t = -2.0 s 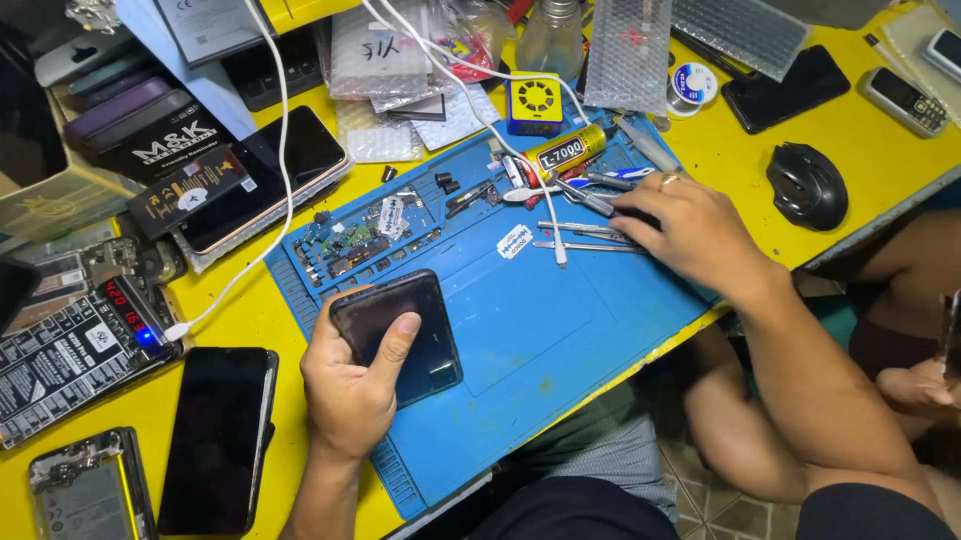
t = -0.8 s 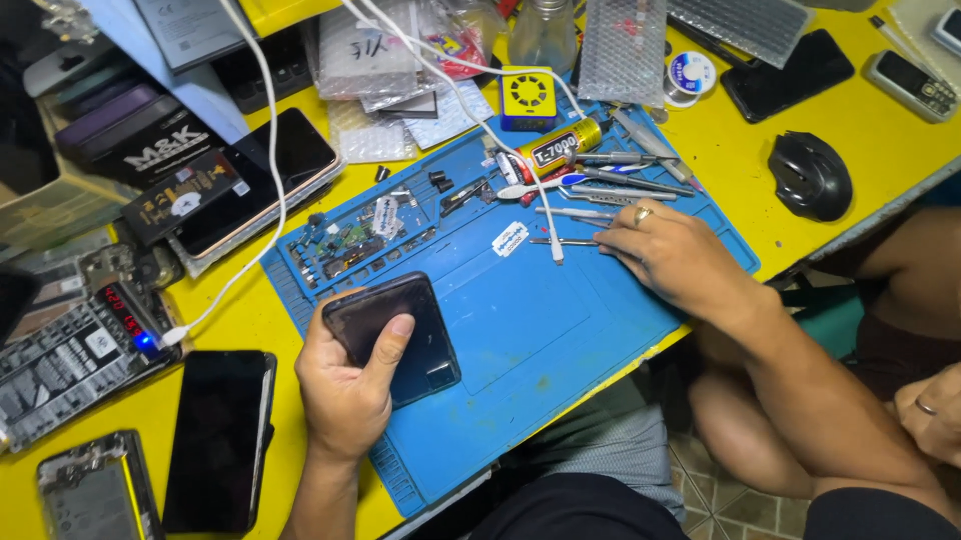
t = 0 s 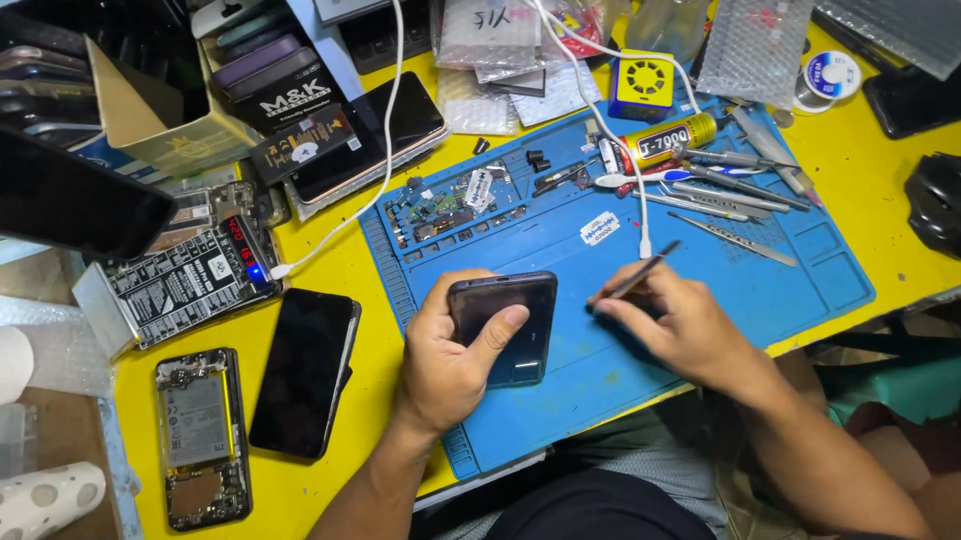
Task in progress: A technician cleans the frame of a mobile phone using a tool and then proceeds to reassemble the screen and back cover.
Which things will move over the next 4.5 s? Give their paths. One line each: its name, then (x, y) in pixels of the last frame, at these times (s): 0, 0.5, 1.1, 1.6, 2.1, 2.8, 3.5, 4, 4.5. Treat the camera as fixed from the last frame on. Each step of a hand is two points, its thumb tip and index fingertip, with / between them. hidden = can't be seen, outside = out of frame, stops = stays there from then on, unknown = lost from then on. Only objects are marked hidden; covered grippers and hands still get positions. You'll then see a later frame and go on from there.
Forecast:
dark smartphone with patterned back cover: (503, 328) (520, 332) (511, 325) (513, 328) (519, 329) (518, 304) (522, 304) (532, 305) (500, 295)
long metal pry tool: (634, 276) (741, 317) (722, 373) (704, 274) (678, 197) (685, 169) (688, 288) (632, 311) (593, 294)
left hand: (518, 317)/(498, 286) (533, 328)/(515, 299) (526, 319)/(502, 295) (526, 323)/(507, 296) (535, 328)/(513, 302) (536, 306)/(521, 273) (565, 306)/(562, 284) (585, 307)/(580, 289) (558, 302)/(540, 290)
right hand: (605, 311)/(602, 294) (610, 314)/(658, 294) (587, 317)/(633, 318) (587, 290)/(632, 269) (591, 270)/(612, 238) (589, 267)/(619, 242) (600, 313)/(636, 307) (616, 328)/(652, 316) (623, 323)/(663, 309)

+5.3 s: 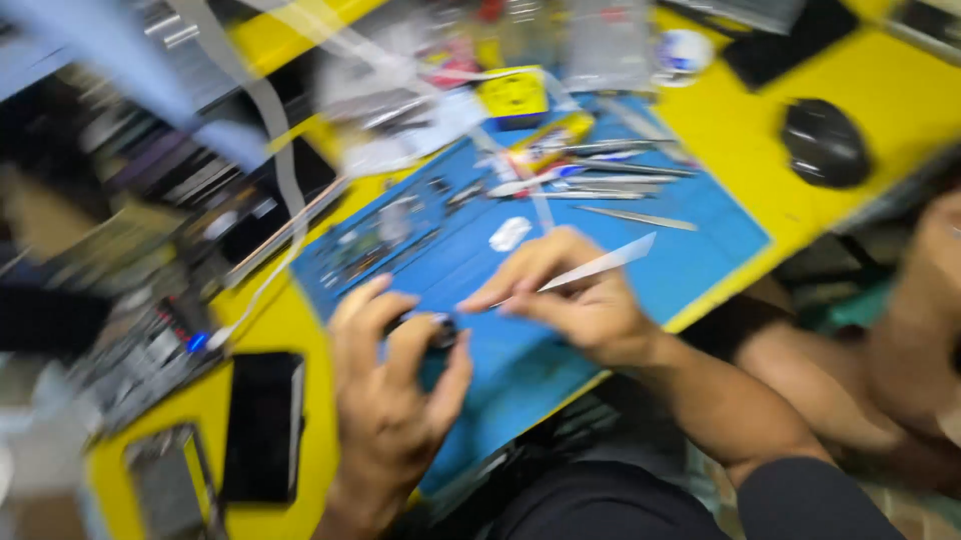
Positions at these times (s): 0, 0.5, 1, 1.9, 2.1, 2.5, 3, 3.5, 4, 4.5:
dark smartphone with patterned back cover: (429, 336) (424, 338) (430, 304) (468, 321) (388, 358) stops
long metal pry tool: (571, 276) (490, 262) (474, 268) stops
phone screen panel with orange flex cable: outside outside outside (772, 266) (509, 303) (289, 306) (304, 272) (322, 256) (333, 260) (337, 283)
left hand: (460, 339)/(437, 333) (446, 338)/(432, 326) (455, 278)/(437, 256) (498, 325)/(487, 305) (461, 320)/(451, 276) (343, 309)/(345, 294) (371, 292)/(363, 280) (379, 297)/(373, 285) (383, 312)/(385, 305) (354, 293)/(363, 283)
right hand: (504, 306)/(516, 288) (511, 287)/(512, 262) outside (740, 261)/(724, 197) (531, 270)/(480, 235) (408, 212)/(394, 215) (424, 311)/(427, 309) (428, 311)/(427, 306) (434, 306)/(433, 302) (427, 259)/(426, 268)

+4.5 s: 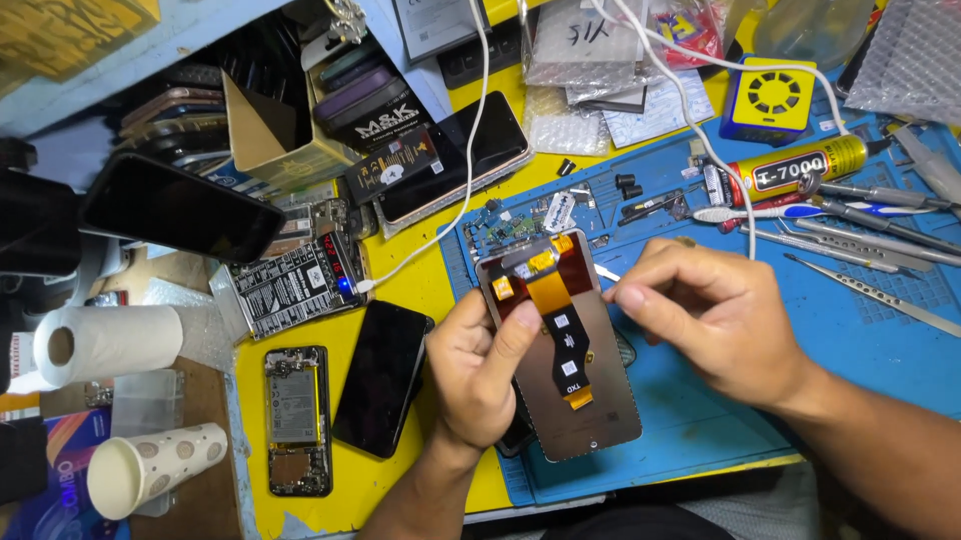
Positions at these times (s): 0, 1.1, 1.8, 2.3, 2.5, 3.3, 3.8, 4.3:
dark smartphone with patterned back cover: (526, 420) (526, 420) (526, 420) (593, 372) (593, 374) (624, 399) (645, 403) (652, 399)
long metal pry tool: (608, 274) (608, 274) (608, 274) (608, 274) (608, 274) (663, 292) (930, 334) (924, 507)
phone screen panel with orange flex cable: (560, 345) (654, 246) (720, 221) outside outside outside stops
left hand: (532, 314)/(540, 300) (508, 291)/(539, 284) (526, 293)/(548, 287) (632, 404)/(598, 305) (619, 404)/(600, 302) (661, 406)/(609, 314) (688, 404)/(628, 335) (691, 395)/(632, 343)
right hand: (624, 299)/(616, 306) (640, 256)/(577, 272) (682, 233)/(616, 223) outside outside (702, 334)/(695, 312) (786, 373)/(852, 341) (750, 447)/(801, 445)

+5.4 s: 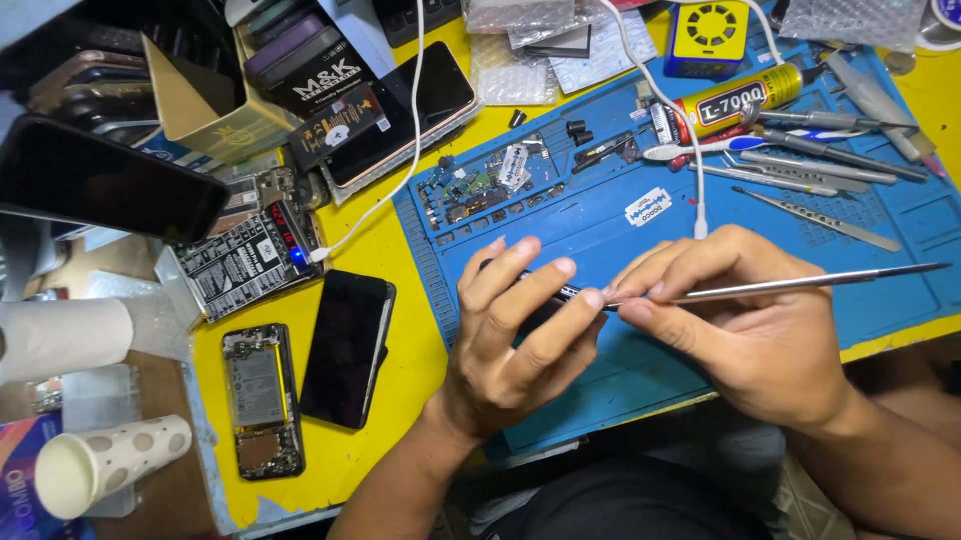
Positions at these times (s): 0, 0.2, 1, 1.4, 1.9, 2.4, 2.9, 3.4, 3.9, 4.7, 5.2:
dark smartphone with patterned back cover: (553, 306) (544, 309) (532, 375) (524, 363) (549, 360) (550, 370) (549, 370) (551, 363) (535, 354) (533, 346) (531, 342)
long metal pry tool: (781, 283) (761, 276) (745, 166) stops
double-edge razor blade: (647, 207) (647, 207) (634, 216) (644, 219) (586, 407) (567, 414) (570, 413) (576, 396) (576, 379) (576, 373) (571, 367)
left hand: (595, 312)/(591, 305) (592, 334)/(565, 317) (557, 388)/(544, 376) (529, 394)/(520, 377) (558, 407)/(544, 392) (566, 421)/(543, 404) (564, 422)/(543, 406) (564, 419)/(544, 397) (570, 401)/(543, 389) (558, 384)/(535, 378) (556, 384)/(535, 372)
right hand: (631, 315)/(662, 301) (621, 316)/(655, 300) (668, 219)/(630, 194) (650, 216)/(656, 211) (614, 418)/(610, 386) (603, 434)/(590, 411) (606, 430)/(595, 403) (606, 409)/(596, 385) (600, 388)/(595, 372) (599, 384)/(590, 363) (592, 380)/(584, 361)

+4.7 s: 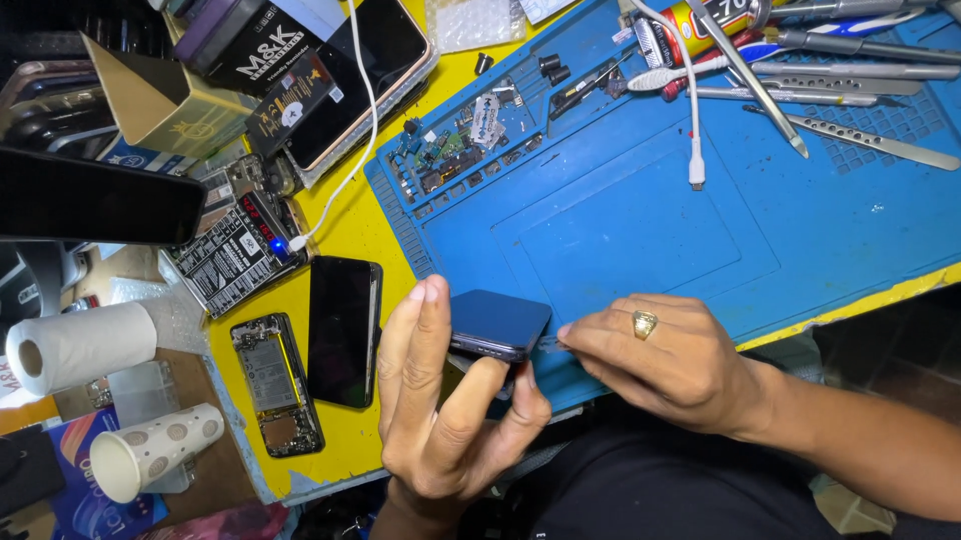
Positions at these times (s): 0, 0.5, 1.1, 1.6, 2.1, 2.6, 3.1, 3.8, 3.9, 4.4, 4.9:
dark smartphone with patterned back cover: (494, 326) (490, 322) (490, 322) (493, 323) (489, 324) (484, 324) (470, 320) (459, 320) (457, 320) (454, 319) (449, 319)
double-edge razor blade: (554, 345) (552, 337) (558, 329) (558, 330) (556, 328) (557, 324) (552, 321) stops
left hand: (520, 367)/(493, 362) (516, 367)/(491, 356) (544, 332)/(502, 361) (540, 337)/(507, 360) (536, 342)/(502, 361) (533, 343)/(496, 366) (510, 347)/(454, 362) (498, 344)/(436, 361) (498, 344)/(435, 360) (496, 343)/(435, 358) (490, 342)/(425, 358)
right hand: (578, 356)/(567, 334) (574, 350)/(565, 330) (574, 340)/(571, 326) (575, 343)/(569, 325) (578, 338)/(570, 322) (576, 333)/(570, 321) (572, 329)/(568, 319) stops

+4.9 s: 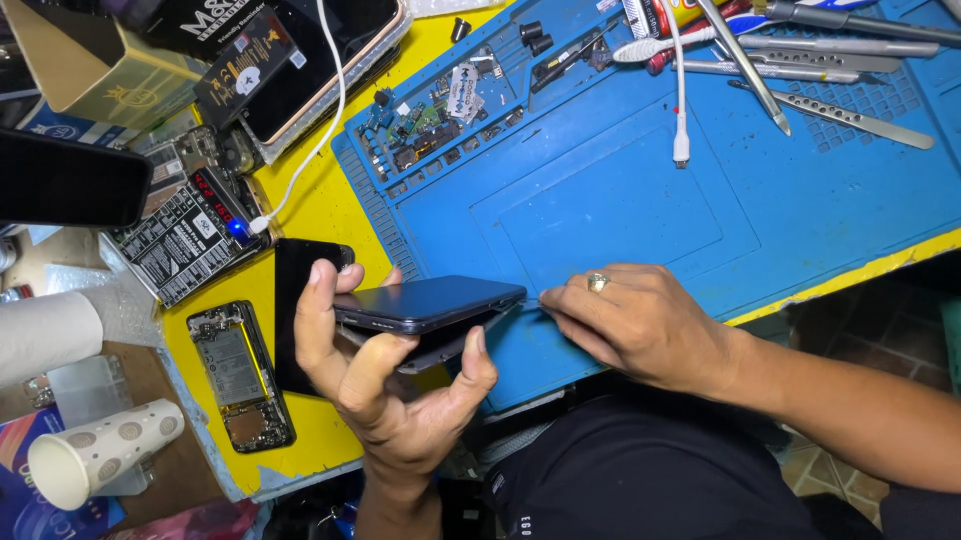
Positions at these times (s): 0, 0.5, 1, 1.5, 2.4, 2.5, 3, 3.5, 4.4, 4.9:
dark smartphone with patterned back cover: (428, 305) (430, 307) (424, 310) (366, 339) (454, 318) (461, 310) (536, 342) (543, 332) (545, 319) (543, 315)
double-edge razor blade: (532, 303) (532, 303) (537, 307) (533, 363) (556, 375) (558, 368) (603, 353) (687, 336) (657, 325) (648, 323)
left hand: (472, 329)/(403, 347) (477, 332)/(410, 349) (470, 334)/(401, 350) (359, 376)/(279, 387) (462, 366)/(491, 326) (448, 377)/(489, 304) (541, 369)/(509, 328) (622, 378)/(624, 357) (622, 367)/(626, 358) (619, 365)/(625, 359)
right hand: (549, 312)/(547, 302) (552, 309)/(553, 310) (555, 315)/(552, 309) (547, 366)/(537, 355) (566, 381)/(565, 374) (569, 371)/(564, 366) (621, 351)/(614, 349) (699, 339)/(700, 324) (666, 337)/(668, 316) (660, 334)/(660, 313)

